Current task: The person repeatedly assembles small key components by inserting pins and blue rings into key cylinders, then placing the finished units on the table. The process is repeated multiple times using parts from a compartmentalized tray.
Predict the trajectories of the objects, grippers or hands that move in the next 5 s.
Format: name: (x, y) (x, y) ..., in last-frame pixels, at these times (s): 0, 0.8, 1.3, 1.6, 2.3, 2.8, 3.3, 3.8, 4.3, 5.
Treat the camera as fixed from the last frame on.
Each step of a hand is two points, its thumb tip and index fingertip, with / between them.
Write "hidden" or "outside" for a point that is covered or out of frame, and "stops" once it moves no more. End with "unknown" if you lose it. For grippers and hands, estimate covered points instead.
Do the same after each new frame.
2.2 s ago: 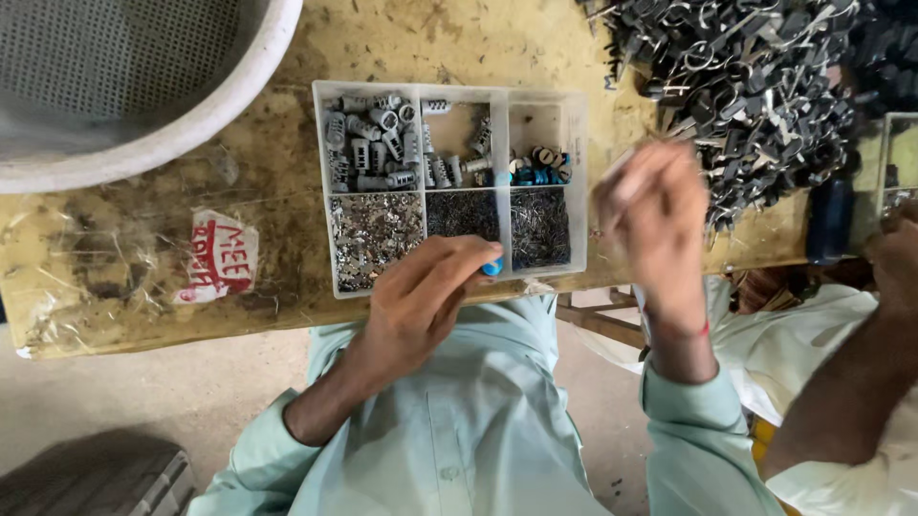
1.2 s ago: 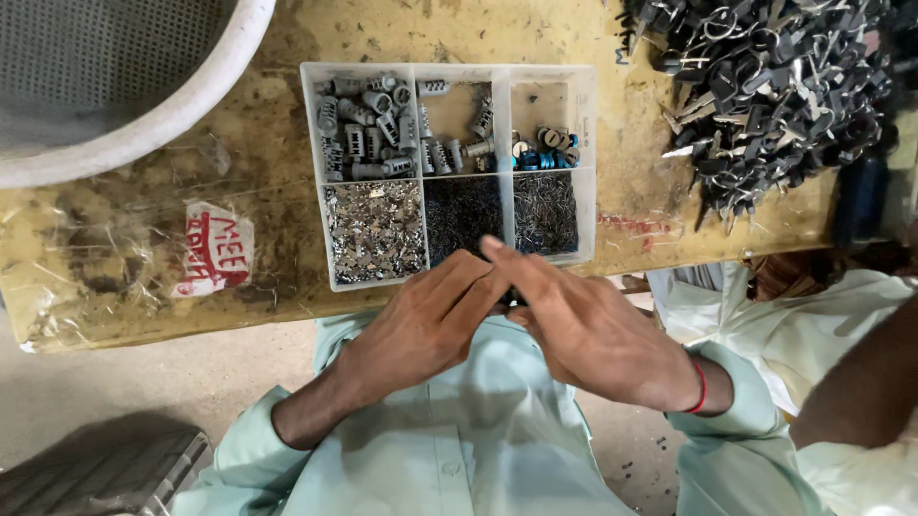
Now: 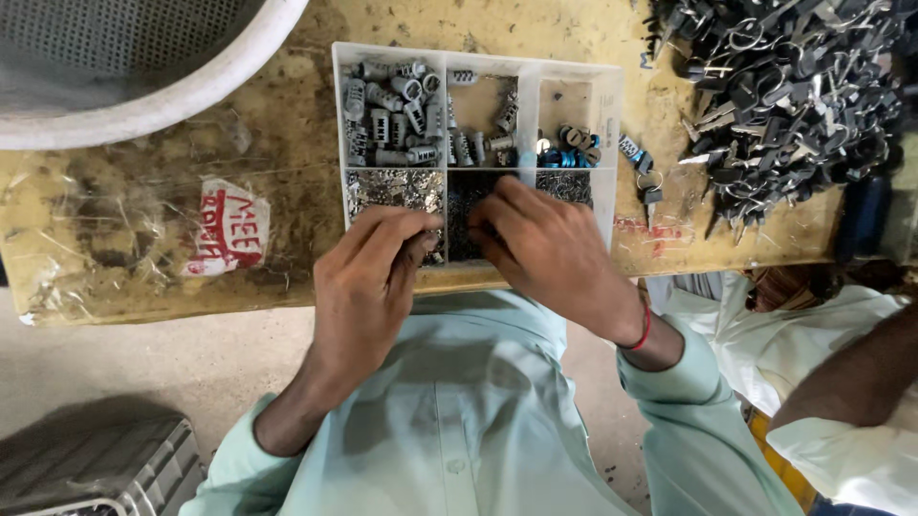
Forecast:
tiny metal shutter plate: (436, 232) (461, 250) (491, 254) (484, 251) (477, 262) (489, 251) (492, 262) (462, 267) (459, 261) (455, 272)
left hand: (426, 237)/(432, 219) (448, 253)/(456, 239) (476, 255)/(483, 232) (471, 257)/(470, 236) (468, 267)/(472, 255) (475, 253)/(485, 246) (476, 264)/(482, 253) (455, 271)/(459, 267) (445, 265)/(451, 260) (455, 279)/(441, 282)
right hand: (478, 235)/(487, 223) (507, 220)/(505, 206) (505, 244)/(491, 254) (495, 253)/(501, 236) (552, 233)/(546, 223) (505, 262)/(514, 247) (500, 268)/(517, 247) (488, 201)/(486, 174) (472, 267)/(473, 214) (502, 273)/(465, 250)

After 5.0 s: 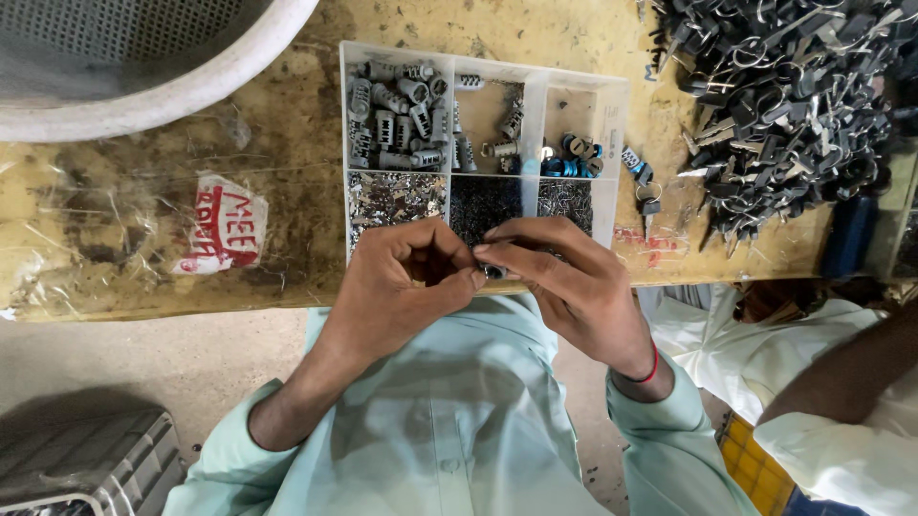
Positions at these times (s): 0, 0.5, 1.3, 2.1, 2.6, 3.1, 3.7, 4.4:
grey lock cylinder with blue cap: (633, 162) (633, 162) (633, 162) (633, 162) (633, 162) (645, 147) (547, 194) (535, 228)
pair of black-headed keys on a ring: (647, 196) (647, 196) (647, 196) (647, 196) (647, 196) (670, 184) (594, 240) (557, 254)
grey slotted lock cylinder: (493, 269) (486, 269) (488, 274) (512, 267) (520, 282) (510, 268) (519, 263) (515, 272)
blue cylinder cap: hidden hidden (574, 142) (527, 267) (523, 265) (519, 264) (530, 261) (524, 271)
left hand: (477, 277)/(464, 278) (473, 268)/(466, 263) (483, 281)/(489, 265) (495, 300)/(500, 282) (524, 289)/(530, 261) (513, 276)/(521, 249) (511, 270)/(520, 249) (513, 285)/(515, 256)
right hand: (525, 272)/(490, 248) (516, 274)/(490, 252) (578, 135)/(578, 117) (539, 272)/(523, 254) (540, 270)/(546, 242) (651, 200)/(673, 178) (576, 259)/(634, 242) (539, 277)/(597, 245)

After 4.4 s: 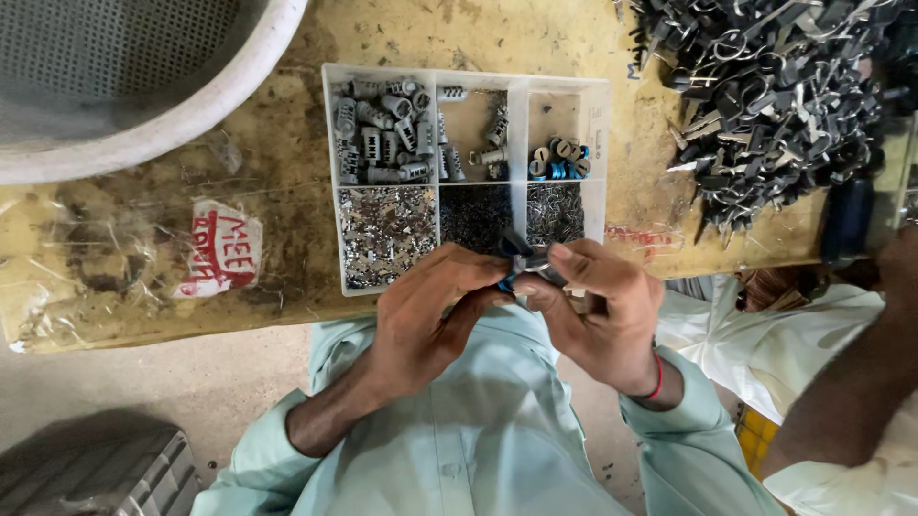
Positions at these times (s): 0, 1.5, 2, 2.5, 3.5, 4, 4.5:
tiny metal shutter plate: hidden hidden hidden (460, 269) (463, 259) (498, 271) (494, 277)
left hand: (497, 298)/(496, 271) (414, 262)/(408, 249) (398, 260)/(389, 248) (454, 273)/(451, 257) (454, 259)/(457, 250) (478, 277)/(490, 257) (479, 282)/(489, 263)
right hand: (522, 289)/(574, 257) (484, 256)/(485, 236) (478, 244)/(477, 228) (500, 246)/(496, 240) (503, 262)/(503, 255) (510, 278)/(503, 282) (509, 288)/(503, 284)

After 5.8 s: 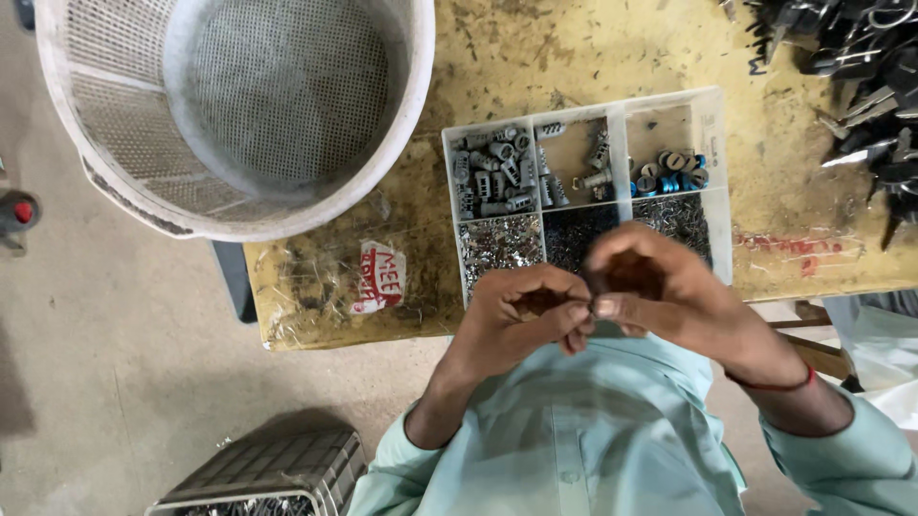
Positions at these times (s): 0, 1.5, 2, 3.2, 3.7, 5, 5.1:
grey slotted lock cylinder: hidden (589, 173) (589, 173) (589, 173) (589, 173) (588, 269) (588, 269)
tiny metal shutter plate: (591, 307) (572, 277) (574, 276) (597, 274) (589, 281) (576, 279) (576, 278)
left hand: (577, 305)/(585, 300) (563, 281)/(568, 273) (564, 279)/(572, 273) (581, 279)/(593, 266) (579, 284)/(589, 275) (569, 286)/(567, 285) (570, 283)/(566, 284)
right hand: (606, 307)/(599, 278) (750, 376)/(747, 338) (661, 263)/(674, 248) (614, 280)/(622, 266) (602, 286)/(615, 277) (615, 280)/(580, 251) (609, 269)/(579, 244)

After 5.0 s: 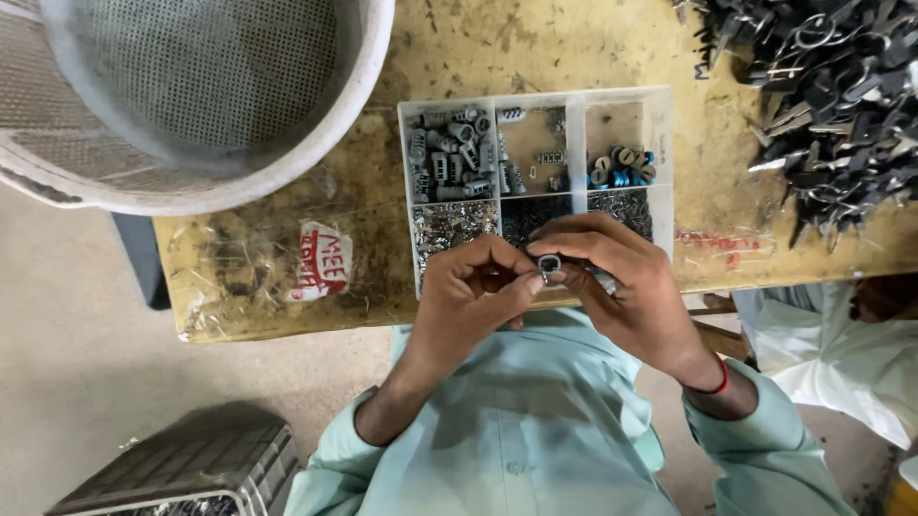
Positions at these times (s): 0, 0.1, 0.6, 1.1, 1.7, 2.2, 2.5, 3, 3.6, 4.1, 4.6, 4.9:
grey slotted lock cylinder: (549, 265) (550, 265) (550, 276) (547, 286) (548, 276) (552, 258) (565, 268) (558, 277) (541, 276) (547, 267) (582, 286) (573, 287)
blue cylinder cap: hidden hidden hidden hidden (621, 147) (618, 197) (577, 267) (566, 275) (544, 277) (552, 268) (588, 287) (579, 287)
pair of black-headed keys on a ring: hidden hidden hidden hidden hidden hidden hidden hidden hidden (866, 116) (611, 277) (604, 285)
left hand: (531, 282)/(529, 281) (533, 279)/(528, 280) (535, 283)/(524, 289) (533, 289)/(525, 291) (539, 279)/(543, 261) (545, 273)/(553, 266) (540, 297)/(565, 272) (543, 302)/(554, 283) (554, 283)/(561, 255) (549, 273)/(570, 247) (577, 294)/(595, 261) (569, 302)/(580, 267)
right hand: (575, 277)/(545, 247) (570, 266)/(545, 239) (567, 278)/(551, 255) (584, 296)/(554, 274) (628, 147)/(631, 138) (638, 209)/(618, 184) (602, 282)/(583, 254) (583, 270)/(563, 259) (718, 183)/(717, 164) outside/(915, 131) (633, 266)/(617, 234) (616, 275)/(603, 233)

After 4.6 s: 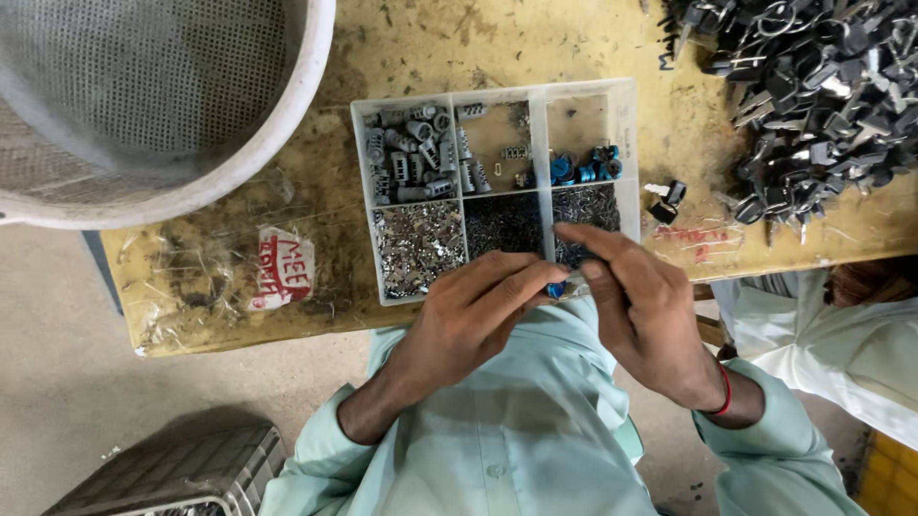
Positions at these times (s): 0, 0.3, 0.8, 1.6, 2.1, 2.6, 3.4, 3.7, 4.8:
grey slotted lock cylinder: (548, 290) (540, 290) (578, 231) (643, 128) stops
blue cylinder cap: (555, 290) (548, 289) (587, 232) (656, 130) stops
pair of black-headed keys on a ring: (577, 280) (568, 289) (663, 124) (680, 145) stops
tiny metal shutter plate: hidden hidden hidden hidden (469, 265) (500, 253) (521, 270) (518, 271) (515, 253)
left hand: (541, 299)/(555, 267) (535, 307)/(543, 272) (511, 269)/(499, 203) (434, 269)/(430, 256) (459, 276)/(460, 260) (490, 259)/(493, 242) (502, 276)/(512, 258) (502, 277)/(513, 258) (502, 261)/(507, 241)
right hand: (597, 269)/(580, 237) (580, 278)/(564, 237) (656, 153)/(676, 107) (646, 195)/(633, 172) (504, 261)/(497, 248) (537, 246)/(536, 250) (529, 264)/(518, 278) (532, 268)/(529, 271) (531, 255)/(519, 260)

